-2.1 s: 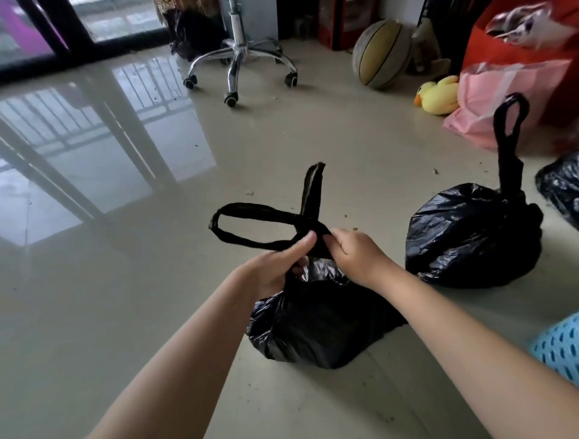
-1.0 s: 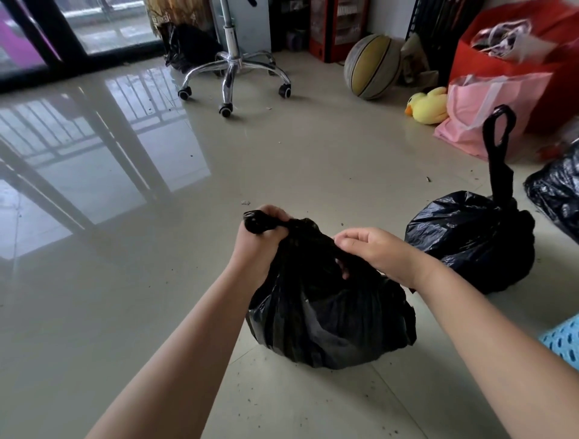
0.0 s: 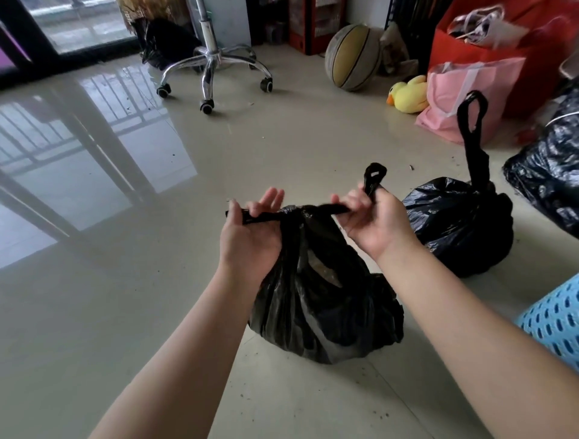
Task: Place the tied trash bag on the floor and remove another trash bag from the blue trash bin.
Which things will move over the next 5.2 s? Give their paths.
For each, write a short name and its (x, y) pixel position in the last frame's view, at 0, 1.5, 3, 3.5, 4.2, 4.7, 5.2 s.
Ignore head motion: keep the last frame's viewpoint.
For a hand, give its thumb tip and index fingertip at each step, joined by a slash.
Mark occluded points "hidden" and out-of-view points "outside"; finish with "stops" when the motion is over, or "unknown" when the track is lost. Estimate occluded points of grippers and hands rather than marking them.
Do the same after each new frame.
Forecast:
black plastic trash bag: (321, 299) (325, 319) (342, 344) (334, 343) (338, 345) (316, 302) (328, 320)
left hand: (237, 193)/(257, 212) (255, 273)/(253, 293) (328, 265)/(334, 281) (341, 288)/(298, 281) (311, 265)/(322, 281) (297, 271)/(299, 256) (301, 304)/(293, 283)
right hand: (359, 181)/(360, 186) (352, 256)/(356, 265) (365, 254)/(362, 263) (362, 229)/(370, 237) (335, 258)/(348, 273) (323, 295)/(332, 318) (325, 289)/(307, 255)

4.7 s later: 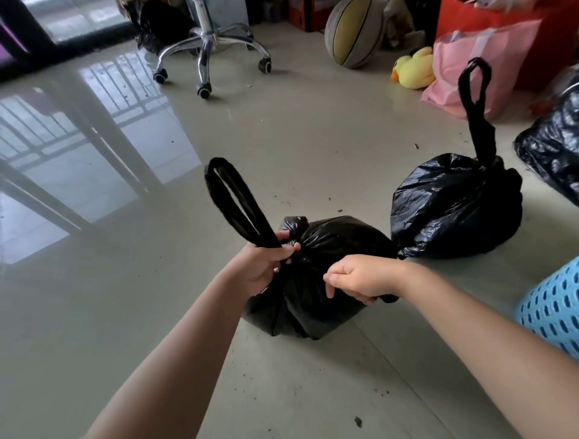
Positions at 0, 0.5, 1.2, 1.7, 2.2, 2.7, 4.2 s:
black plastic trash bag: (312, 282) (324, 300) (338, 311) (332, 306) (321, 320) (330, 321) (337, 313)
left hand: (293, 253)/(294, 237) (297, 285)/(288, 264) (280, 252)/(291, 245) (289, 247)/(293, 225) (294, 269)/(300, 264) (314, 255)/(311, 253) (335, 147)/(329, 177)
right hand: (320, 276)/(329, 298) (322, 270)/(303, 236) (318, 262)/(331, 274) (319, 264)/(329, 277) (321, 270)/(336, 280) (333, 240)/(323, 239) (405, 215)/(403, 222)

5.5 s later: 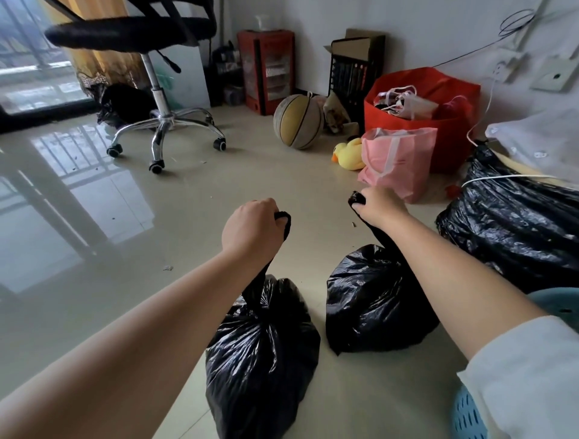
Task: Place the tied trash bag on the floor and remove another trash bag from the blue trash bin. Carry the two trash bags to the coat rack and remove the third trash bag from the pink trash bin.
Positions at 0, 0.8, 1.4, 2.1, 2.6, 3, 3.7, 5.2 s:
black plastic trash bag: (262, 358) (190, 385) hidden hidden hidden hidden hidden hidden
black plastic trash bag: (380, 300) (309, 264) hidden hidden hidden hidden hidden hidden
left hand: (276, 209)/(270, 211) (175, 42)/(172, 84) unknown
right hand: (354, 204)/(364, 208) (328, 56)/(337, 80) unknown

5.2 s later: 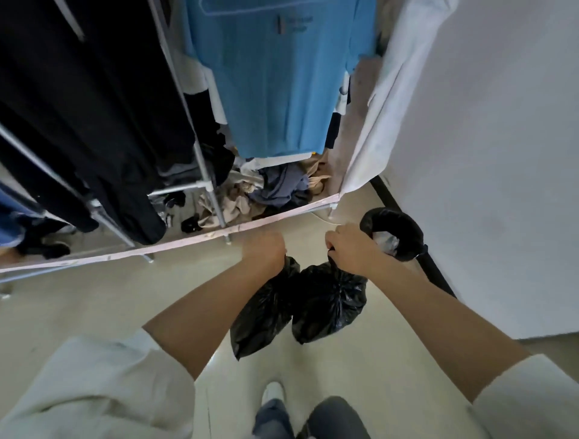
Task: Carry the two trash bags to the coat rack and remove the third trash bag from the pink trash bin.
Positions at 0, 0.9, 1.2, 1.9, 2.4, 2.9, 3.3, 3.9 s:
black plastic trash bag: (264, 312) (281, 254) (277, 264) stops
black plastic trash bag: (329, 300) (314, 245) (317, 250) stops
left hand: (277, 246)/(274, 241) (298, 229)/(292, 232) (314, 231)/(307, 226) (392, 256)/(384, 250) (386, 256)/(382, 258) (388, 249)/(379, 248) (371, 240)/(365, 240) (362, 233)/(364, 233)
right hand: (330, 247)/(332, 241) (325, 225)/(323, 227) (353, 229)/(349, 229) (416, 263)/(412, 255) (402, 259)/(400, 260) (395, 238)/(393, 239) (419, 239)/(422, 234) (432, 238)/(429, 238)

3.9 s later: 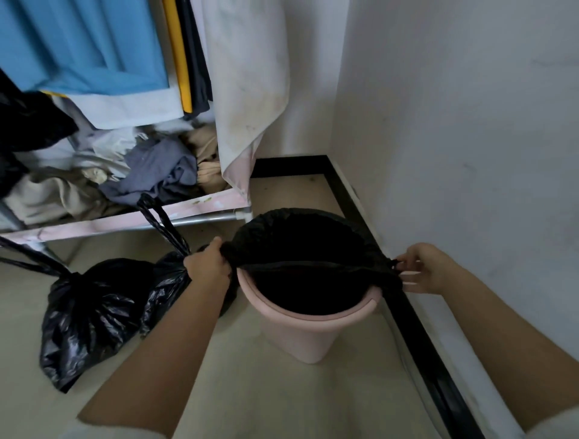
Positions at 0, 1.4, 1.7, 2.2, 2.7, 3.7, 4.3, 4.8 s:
black plastic trash bag: (308, 261) (231, 161) outside outside outside outside outside outside
left hand: (222, 241)/(228, 241) outside outside outside outside outside outside outside
right hand: (405, 270)/(396, 268) outside outside outside outside outside outside outside

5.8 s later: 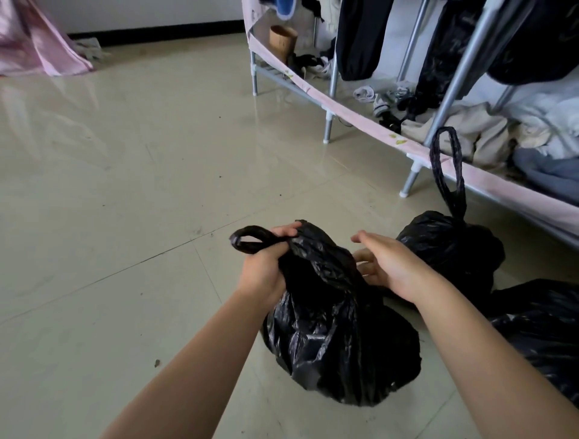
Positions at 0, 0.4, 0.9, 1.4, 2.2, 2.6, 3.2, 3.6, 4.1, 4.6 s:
black plastic trash bag: (339, 333) (342, 342) (334, 340) (332, 345) (327, 333) (322, 378) (304, 375) (302, 367) (331, 378) (312, 321)
left hand: (294, 248)/(300, 239) (289, 253)/(298, 255) (221, 261)/(226, 289) (225, 263)/(229, 285) (267, 268)/(267, 293) (309, 263)/(320, 296) (327, 326)/(286, 304) (313, 288)/(297, 298) (306, 294)/(319, 311) (285, 283)/(299, 278)
right hand: (352, 232)/(342, 242) (342, 277)/(340, 281) (412, 240)/(419, 256) (418, 261)/(416, 266) (375, 257)/(369, 284) (351, 276)/(346, 287) (351, 284)/(353, 289) (343, 295)/(326, 272) (339, 275)/(351, 294) (339, 295)/(353, 320)

